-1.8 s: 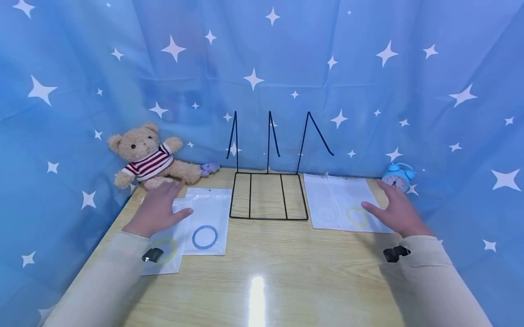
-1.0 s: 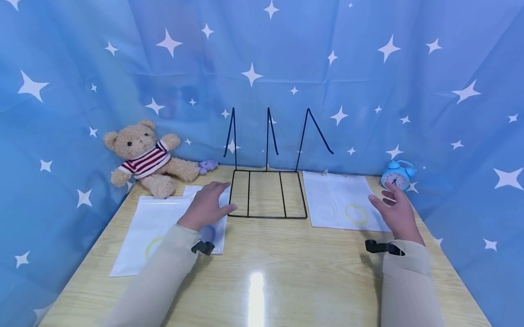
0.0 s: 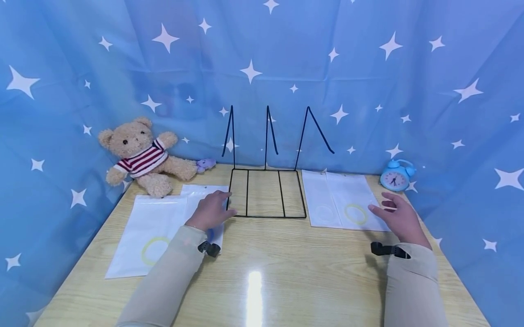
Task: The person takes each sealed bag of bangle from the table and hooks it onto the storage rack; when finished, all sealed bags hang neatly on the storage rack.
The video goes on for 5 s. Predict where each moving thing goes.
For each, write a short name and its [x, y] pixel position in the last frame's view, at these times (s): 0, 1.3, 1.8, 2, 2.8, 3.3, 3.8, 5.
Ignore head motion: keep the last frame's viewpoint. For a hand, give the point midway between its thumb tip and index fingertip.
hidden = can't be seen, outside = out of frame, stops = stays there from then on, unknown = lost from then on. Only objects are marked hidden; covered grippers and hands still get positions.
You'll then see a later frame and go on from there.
sealed bag with yellow bangle: [355, 200] [355, 200] [357, 200] [358, 200] [360, 203] [360, 200] [358, 186] [351, 185]
right hand: [383, 199] [391, 220] [391, 220] [393, 221] [387, 221] [391, 214] [390, 204] [387, 200]

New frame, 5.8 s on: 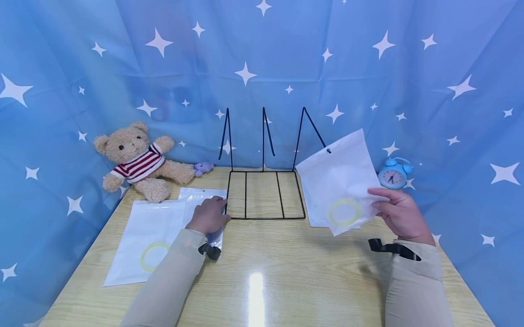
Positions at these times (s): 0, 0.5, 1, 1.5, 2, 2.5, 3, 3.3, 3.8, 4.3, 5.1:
sealed bag with yellow bangle: [341, 182] [333, 173] [327, 166] [323, 158] [319, 148] [316, 147] [304, 140] stops
sealed bag with white bangle: [317, 213] [317, 213] [317, 213] [317, 213] [317, 213] [317, 213] [317, 213] [317, 213] [317, 213] [317, 213] [325, 198]
right hand: [378, 196] [367, 190] [362, 186] [356, 183] [348, 183] [344, 183] [353, 181] [355, 191] [354, 207] [355, 215] [356, 216]

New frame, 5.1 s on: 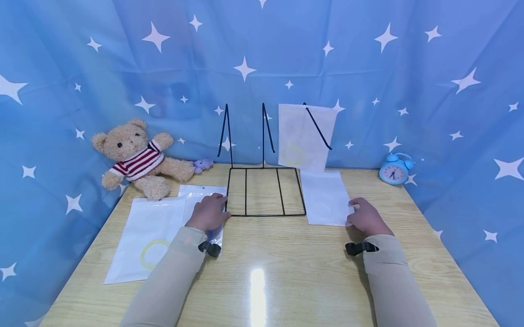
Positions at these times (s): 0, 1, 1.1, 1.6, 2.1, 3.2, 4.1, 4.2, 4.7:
sealed bag with white bangle: [326, 196] [340, 187] [341, 185] [351, 173] [372, 164] [339, 169] [302, 186] stops
right hand: [357, 213] [365, 197] [367, 196] [378, 189] [393, 186] [368, 184] [342, 194] stops

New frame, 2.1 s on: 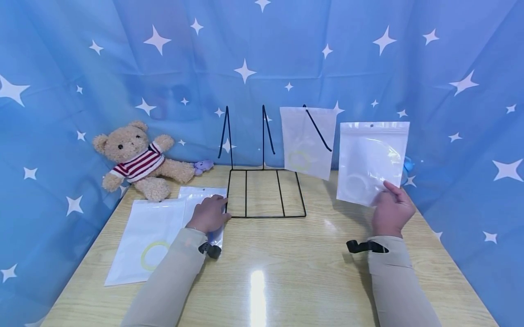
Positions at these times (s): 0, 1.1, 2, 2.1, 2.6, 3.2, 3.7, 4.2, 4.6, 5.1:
sealed bag with white bangle: [371, 164] [337, 168] [301, 185] [301, 184] [298, 182] [295, 179] [291, 177] [291, 177] [290, 177] [289, 173]
right hand: [392, 187] [368, 185] [341, 195] [341, 195] [339, 194] [334, 192] [330, 194] [329, 193] stops

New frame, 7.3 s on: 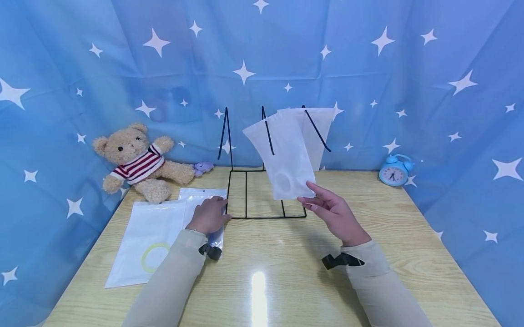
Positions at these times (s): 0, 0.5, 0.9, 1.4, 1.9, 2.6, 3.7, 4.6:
sealed bag with white bangle: [282, 156] [285, 147] [265, 149] stops
sealed bag with yellow bangle: [149, 241] [149, 241] [149, 241] [149, 241] [149, 241] [149, 241] [156, 235] [186, 212]
right hand: [315, 193] [312, 195] [315, 190] [314, 206] [312, 209] stops

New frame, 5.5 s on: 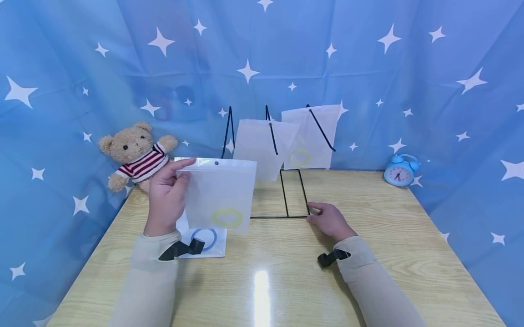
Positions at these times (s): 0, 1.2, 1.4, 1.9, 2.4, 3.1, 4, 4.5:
sealed bag with yellow bangle: [217, 194] [225, 185] [226, 181] [229, 168] [231, 162] [232, 154] [229, 143] [230, 141]
left hand: [196, 164] [205, 156] [206, 152] [211, 141] [214, 135] [217, 127] [218, 116] [211, 122]

